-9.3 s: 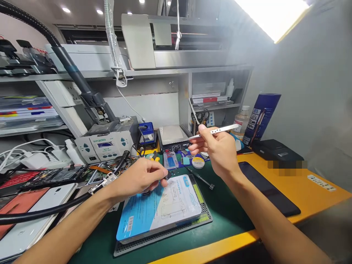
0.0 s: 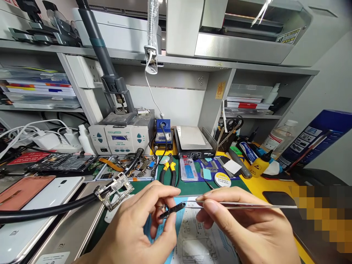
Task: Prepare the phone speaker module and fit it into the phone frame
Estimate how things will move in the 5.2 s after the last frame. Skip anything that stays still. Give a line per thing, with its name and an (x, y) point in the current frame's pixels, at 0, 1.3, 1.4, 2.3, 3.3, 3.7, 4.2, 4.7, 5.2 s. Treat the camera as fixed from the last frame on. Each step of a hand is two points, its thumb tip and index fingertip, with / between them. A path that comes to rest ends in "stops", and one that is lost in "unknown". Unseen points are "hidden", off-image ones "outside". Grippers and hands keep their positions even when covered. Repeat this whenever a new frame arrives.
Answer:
metal tweezers: (241, 206) (228, 192) (229, 193) (246, 211) (240, 204) (237, 203) (238, 200) (242, 202) (251, 219)
black phone speaker module: (172, 210) (176, 200) (175, 200) (178, 208) (177, 212) (175, 211) (177, 212) (170, 206) (169, 214)
left hand: (171, 212)/(182, 198) (181, 200)/(171, 191) (180, 201)/(172, 197) (177, 210)/(176, 213) (170, 213)/(175, 216) (169, 217)/(175, 220) (177, 223)/(177, 224) (166, 208)/(174, 210) (165, 213)/(176, 210)
right hand: (203, 200)/(201, 205) (206, 189)/(207, 209) (204, 189)/(205, 208) (208, 203)/(207, 212) (208, 200)/(206, 212) (207, 200)/(206, 205) (206, 196)/(205, 206) (207, 198)/(205, 205) (207, 207)/(205, 206)

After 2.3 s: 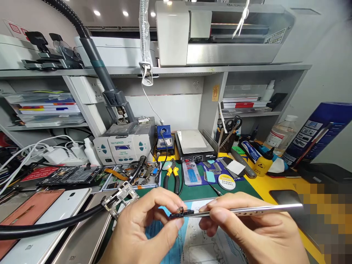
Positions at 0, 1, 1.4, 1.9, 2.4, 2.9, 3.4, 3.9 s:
metal tweezers: (245, 211) (239, 206) (236, 204) (237, 201) (240, 203) (250, 220) (251, 218) (248, 218)
black phone speaker module: (181, 213) (180, 217) (178, 216) (180, 218) (173, 212) (173, 219) (173, 212) (174, 213)
left hand: (180, 216)/(179, 218) (174, 218)/(178, 221) (173, 222)/(179, 225) (181, 228)/(181, 230) (170, 214)/(177, 216) (169, 219)/(179, 216) (177, 212)/(179, 208) (186, 217)/(182, 210)
right hand: (208, 206)/(208, 215) (208, 203)/(207, 215) (207, 203)/(207, 208) (206, 199)/(206, 209) (207, 201)/(206, 208) (208, 211)/(205, 209) (210, 210)/(208, 209) (206, 212)/(202, 210)

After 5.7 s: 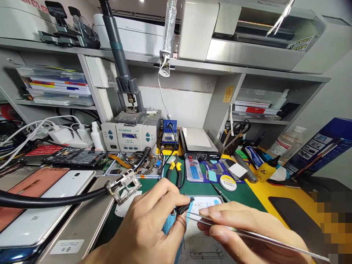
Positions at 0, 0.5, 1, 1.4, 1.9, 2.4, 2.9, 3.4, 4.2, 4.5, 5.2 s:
metal tweezers: (250, 235) (249, 234) (248, 233) (247, 224) (247, 226) (247, 223) (247, 230) (252, 234) (258, 225) (256, 213) (255, 215)
left hand: (178, 207)/(191, 206) (176, 210)/(190, 209) (174, 214)/(190, 210) (176, 213)/(191, 210) (177, 213)/(191, 210) (176, 211)/(192, 207) (176, 209)/(190, 207) (175, 210)/(188, 212) (176, 207)/(185, 212) (185, 211)/(184, 226) (184, 211)/(185, 227)

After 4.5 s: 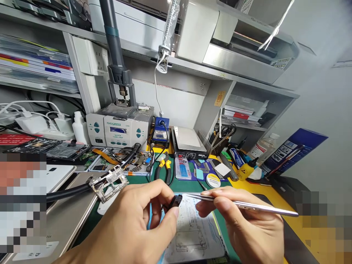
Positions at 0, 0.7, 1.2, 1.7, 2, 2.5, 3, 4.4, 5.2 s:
metal tweezers: (240, 205) (239, 206) (250, 220) (235, 232) (235, 233) (248, 234) (245, 208) (255, 225) (256, 228)
left hand: (175, 206)/(173, 220) (174, 205)/(174, 221) (166, 204)/(181, 205) (175, 206)/(176, 220) (189, 205)/(181, 207) (182, 210)/(173, 223) (175, 204)/(170, 221) (173, 206)/(175, 221) (167, 209)/(181, 213)
right hand: (213, 199)/(214, 196) (207, 201)/(207, 198) (209, 210)/(211, 205) (204, 219)/(201, 211) (203, 216)/(199, 211) (208, 218)/(209, 208) (209, 203)/(210, 201) (215, 214)/(219, 211) (213, 215)/(214, 215)

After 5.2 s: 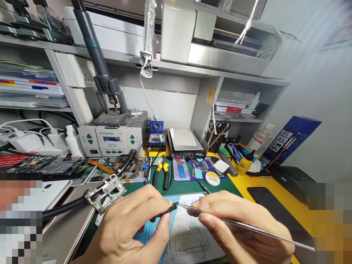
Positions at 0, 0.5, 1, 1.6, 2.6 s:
metal tweezers: (244, 226) (232, 202) (237, 208) (217, 194) (229, 203)
left hand: (161, 214)/(174, 217) (162, 213)/(176, 213) (164, 212)/(170, 224) (169, 215)/(167, 231) (168, 209)/(164, 222)
right hand: (205, 216)/(200, 217) (202, 199)/(199, 204) (200, 207)/(197, 209) (195, 199)/(197, 210) (198, 208)/(196, 210)

